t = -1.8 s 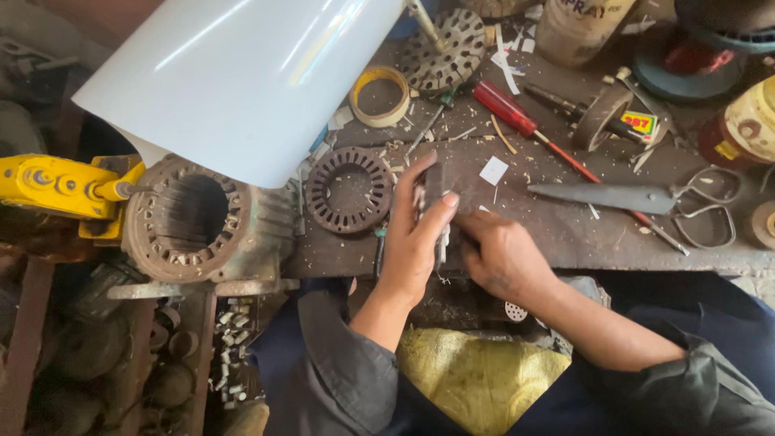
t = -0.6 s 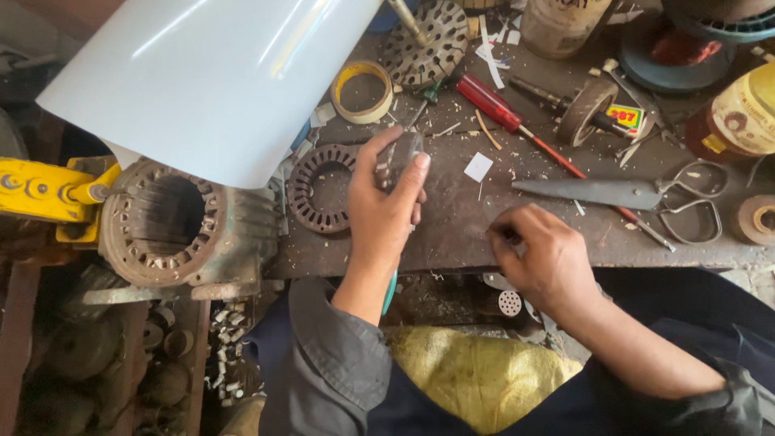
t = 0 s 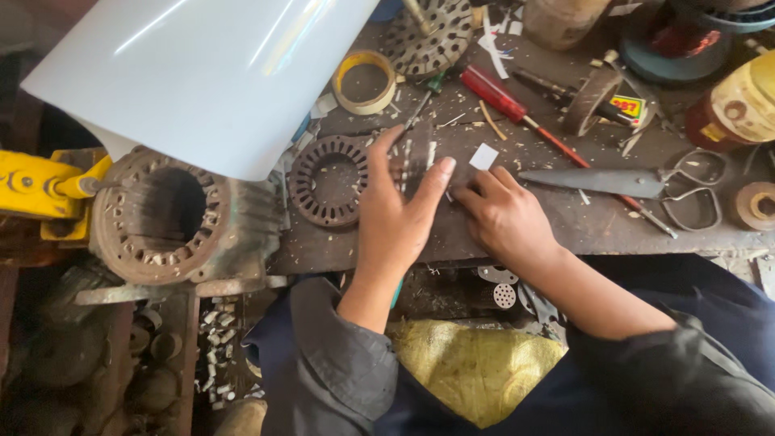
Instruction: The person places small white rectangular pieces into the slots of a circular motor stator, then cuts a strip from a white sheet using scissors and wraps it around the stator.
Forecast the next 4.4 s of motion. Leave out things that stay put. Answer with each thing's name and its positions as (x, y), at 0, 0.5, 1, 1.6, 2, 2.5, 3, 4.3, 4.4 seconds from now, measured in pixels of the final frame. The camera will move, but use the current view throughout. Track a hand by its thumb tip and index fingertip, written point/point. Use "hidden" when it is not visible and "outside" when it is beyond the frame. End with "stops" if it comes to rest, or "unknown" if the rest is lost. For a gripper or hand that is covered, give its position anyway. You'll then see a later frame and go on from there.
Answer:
stator ring with white slot inserts: (418, 157) (420, 175) stops
small white insulation piece: (507, 207) (522, 212) (537, 217) (526, 216) (527, 222) (531, 220) (555, 242) (530, 223) (529, 223)
left hand: (446, 163)/(404, 128) (407, 172)/(356, 144) (533, 216)/(518, 190) (514, 210)/(516, 203) (517, 210)/(516, 203) (521, 209)/(520, 200) (551, 238)/(552, 236) (521, 213)/(521, 210) (520, 213)/(519, 208)
right hand: (473, 216)/(459, 196) (519, 251)/(507, 234) (549, 222)/(546, 202) (538, 216)/(539, 197) (540, 217)/(536, 204) (544, 212)/(543, 199) (572, 244)/(569, 231) (543, 226)/(541, 210) (545, 221)/(544, 205)

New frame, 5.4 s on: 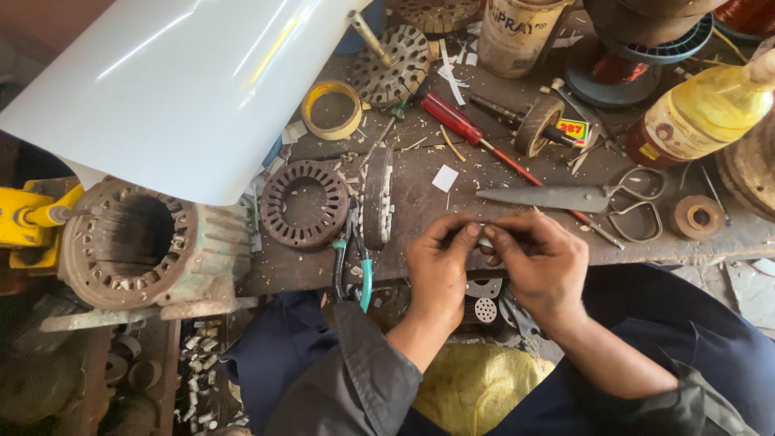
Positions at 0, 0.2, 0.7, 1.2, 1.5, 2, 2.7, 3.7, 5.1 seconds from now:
small white insulation piece: (484, 239) (487, 242) (479, 235) (471, 229) (469, 227) (468, 226) (469, 228) hidden (478, 225)
large metal scissors: (591, 199) (591, 199) (592, 200) (603, 207) (600, 212) (602, 235) (599, 232) (601, 240) (606, 231)
left hand: (475, 229)/(477, 222) (474, 237)/(479, 235) (456, 237)/(465, 222) (489, 279)/(478, 239) (471, 267)/(478, 234) (475, 268)/(477, 236) (479, 270)/(477, 240) (463, 244)/(481, 218) (486, 245)/(472, 217)
right hand: (495, 231)/(495, 221) (497, 237)/(498, 222) (520, 227)/(521, 188) (538, 234)/(536, 218) (537, 234)/(520, 217) (519, 243)/(508, 230) (517, 238)/(504, 222) (523, 251)/(508, 234) (517, 238)/(505, 223)

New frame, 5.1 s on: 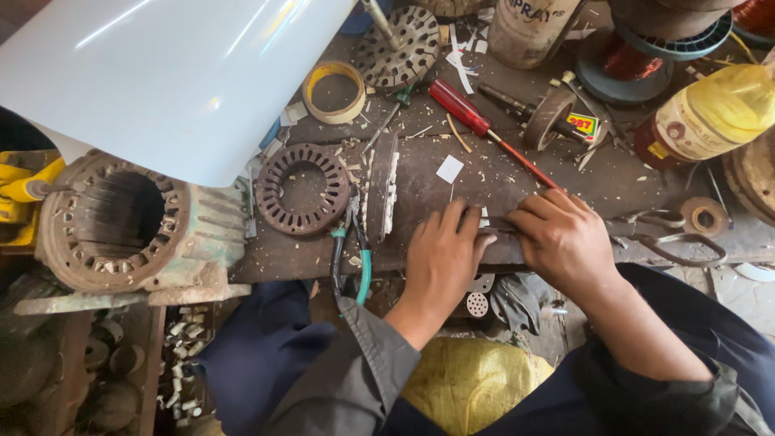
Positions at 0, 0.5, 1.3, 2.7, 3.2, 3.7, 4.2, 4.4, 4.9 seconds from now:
stator ring with white slot inserts: (383, 184) (383, 184) (383, 184) (383, 184) (383, 184) (383, 184) (383, 184) (384, 183) (399, 207)
small white insulation piece: (483, 218) (481, 216) (483, 217) (466, 210) (492, 217) (484, 226) (453, 202) (436, 188) (419, 206)
large metal scissors: (615, 229) (618, 227) (611, 228) (611, 228) (588, 220) stops
left hand: (491, 238)/(477, 210) (500, 277)/(488, 224) (487, 243)/(482, 222) (469, 210)/(461, 197) (482, 212)/(480, 199) (470, 217)/(469, 205) (386, 152)/(311, 121) (389, 163)/(374, 148) (374, 174)/(378, 167)
right hand: (522, 232)/(511, 217) (534, 237)/(517, 217) (531, 227)/(516, 211) (514, 227)/(515, 200) (495, 227)/(494, 205) (493, 245)/(491, 212) (467, 216)/(465, 196) (449, 200)/(446, 182) (428, 216)/(426, 201)

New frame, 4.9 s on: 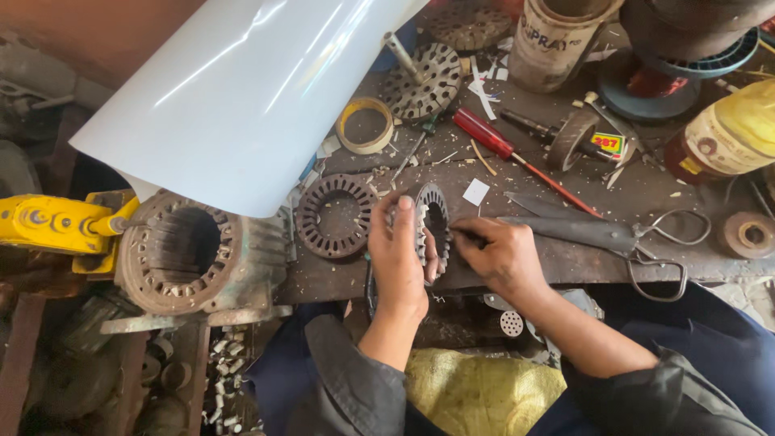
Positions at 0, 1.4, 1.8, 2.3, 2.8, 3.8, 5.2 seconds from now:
stator ring with white slot inserts: (430, 233) (433, 229) (435, 232) (445, 228) (431, 228) (386, 215) (382, 216)
small white insulation rectangle: (476, 191) (476, 191) (476, 191) (475, 191) (499, 194) (522, 228) (478, 216)
large metal scissors: (616, 237) (616, 237) (616, 237) (616, 237) (616, 237) (616, 237) (632, 247)
left hand: (405, 204)/(408, 195) (415, 193)/(415, 186) (425, 204)/(414, 188) (461, 215)/(433, 187) (439, 202)/(408, 185) (368, 192)/(346, 181) (485, 219)/(486, 204)
right hand: (458, 239)/(456, 225) (470, 239)/(472, 227) (473, 238)/(463, 225) (479, 206)/(487, 180) (511, 198)/(516, 185) (536, 230)/(542, 215) (657, 282)/(656, 217)

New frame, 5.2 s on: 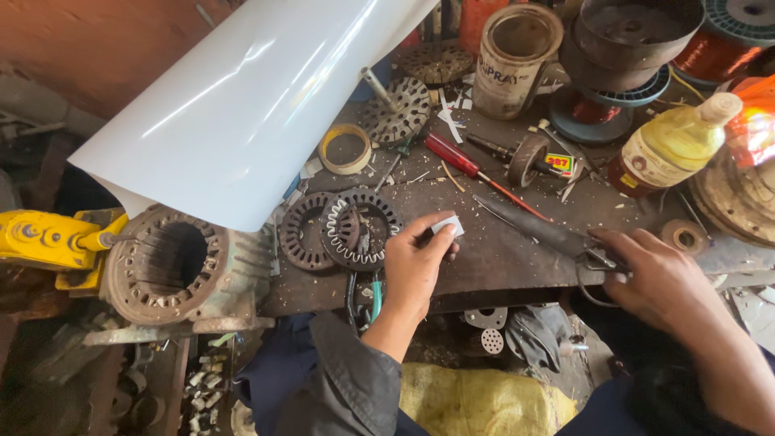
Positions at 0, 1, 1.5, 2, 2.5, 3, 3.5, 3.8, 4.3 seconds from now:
small white insulation rectangle: (447, 226) (454, 230) (454, 231) (454, 233) (230, 205) hidden hidden hidden hidden
large metal scissors: (581, 251) (488, 284) (491, 285) (491, 285) (497, 233) (490, 226) (527, 256) stops
large glossy white sheet: (248, 109) (248, 109) (248, 109) (248, 109) (248, 109) (278, 63) (338, 98) (395, 110) (413, 92)
left hand: (453, 229)/(454, 215) (458, 232)/(459, 218) (459, 233)/(461, 219) (458, 235)/(460, 218) (248, 172)/(235, 178) (216, 143)/(201, 146) (309, 219)/(304, 210) (327, 237)/(319, 230) (364, 221)/(355, 215)
right hand: (608, 284)/(602, 225) (482, 330)/(474, 292) (482, 330)/(473, 298) (477, 329)/(471, 300) (510, 256)/(508, 209) (499, 255)/(506, 218) (566, 251)/(530, 181) (583, 177)/(519, 162) (549, 104)/(540, 78)

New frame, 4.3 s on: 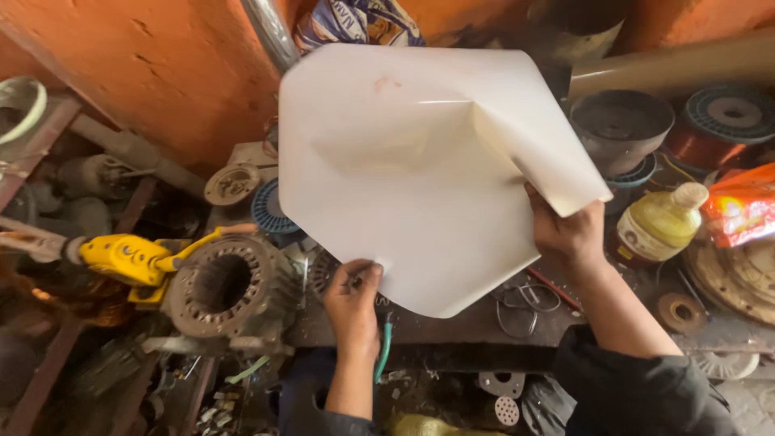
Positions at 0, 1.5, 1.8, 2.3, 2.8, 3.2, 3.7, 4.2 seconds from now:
large glossy white sheet: (424, 170) (536, 191) (529, 187) (529, 185) (538, 187) (539, 192) stops
left hand: (379, 270)/(372, 264) (448, 320)/(448, 317) (448, 322)/(448, 318) (461, 319)/(440, 299) (479, 325)/(464, 307) (467, 337)/(468, 327) (461, 334)/(463, 326) (457, 331)/(463, 325)
right hand: (531, 186)/(523, 166) (603, 215)/(629, 192) (598, 208)/(619, 190) (578, 285)/(561, 281) (496, 325)/(489, 315) (491, 325)/(494, 309) (484, 324)/(489, 311) (483, 324)/(486, 310)

